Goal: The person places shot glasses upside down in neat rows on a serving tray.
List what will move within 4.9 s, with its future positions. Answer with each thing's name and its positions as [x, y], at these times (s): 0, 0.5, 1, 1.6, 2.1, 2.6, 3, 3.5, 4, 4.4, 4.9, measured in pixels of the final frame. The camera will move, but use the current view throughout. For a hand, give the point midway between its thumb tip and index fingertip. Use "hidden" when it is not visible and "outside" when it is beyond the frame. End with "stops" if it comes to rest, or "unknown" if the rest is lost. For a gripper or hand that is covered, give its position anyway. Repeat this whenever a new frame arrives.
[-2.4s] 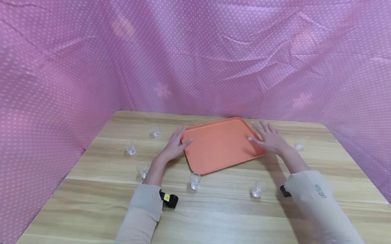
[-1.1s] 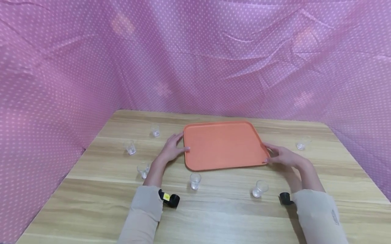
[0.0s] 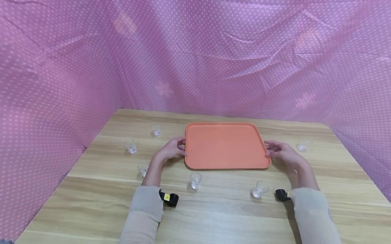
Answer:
right hand: [263, 148] [262, 151] [262, 148] [260, 149] [261, 150] [261, 150] [261, 150] [261, 150] [282, 132] [311, 129] [304, 140]

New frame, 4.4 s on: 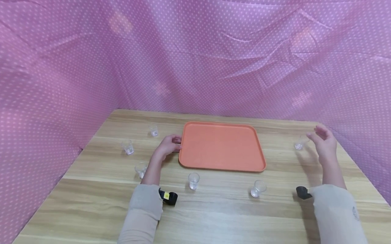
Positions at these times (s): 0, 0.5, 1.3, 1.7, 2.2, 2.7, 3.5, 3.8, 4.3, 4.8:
clear shot glass: [299, 144] [299, 144] [300, 144] [300, 144] [299, 142] [290, 134] [270, 128] [263, 127] [253, 129] [252, 131]
right hand: [307, 128] [300, 139] [295, 143] [295, 144] [294, 140] [284, 133] [263, 129] [258, 129] [254, 130] [252, 127]

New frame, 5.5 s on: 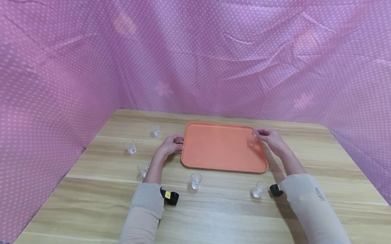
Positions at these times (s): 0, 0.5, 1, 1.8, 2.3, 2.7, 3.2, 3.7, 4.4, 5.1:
left hand: [182, 143] [182, 143] [182, 143] [182, 143] [182, 143] [182, 136] [217, 131] [254, 173] [256, 187] [256, 193]
right hand: [251, 132] [253, 133] [253, 134] [262, 140] [261, 148] stops

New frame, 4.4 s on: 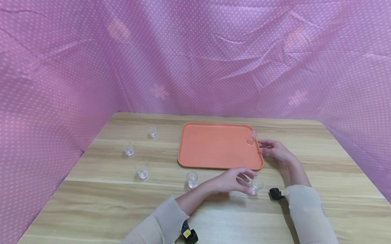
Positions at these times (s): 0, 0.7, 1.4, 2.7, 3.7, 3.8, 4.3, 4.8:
clear shot glass: [256, 186] [255, 186] [255, 187] [257, 171] [229, 123] [229, 124] [235, 122] [242, 124]
left hand: [251, 184] [251, 190] [251, 191] [252, 175] [226, 128] [225, 128] [231, 125] [234, 124]

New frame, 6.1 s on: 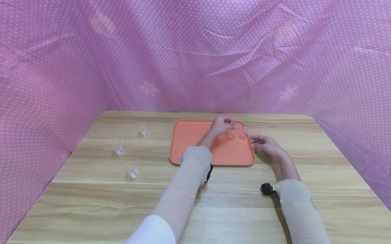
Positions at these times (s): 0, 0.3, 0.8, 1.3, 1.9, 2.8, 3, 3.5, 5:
left hand: [233, 125] [234, 128] [236, 128] [237, 128] [239, 118] [208, 102] [201, 117] [186, 158] [183, 181]

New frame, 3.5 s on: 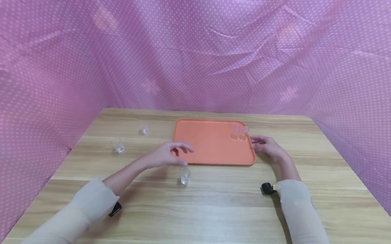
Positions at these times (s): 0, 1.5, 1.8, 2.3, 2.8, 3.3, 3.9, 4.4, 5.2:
clear shot glass: [185, 176] [185, 176] [185, 175] [192, 166] [200, 152] [209, 134] [217, 127] [222, 125] [225, 127]
left hand: [188, 157] [184, 180] [184, 180] [191, 170] [198, 156] [206, 138] [214, 129] [216, 126] [222, 119]

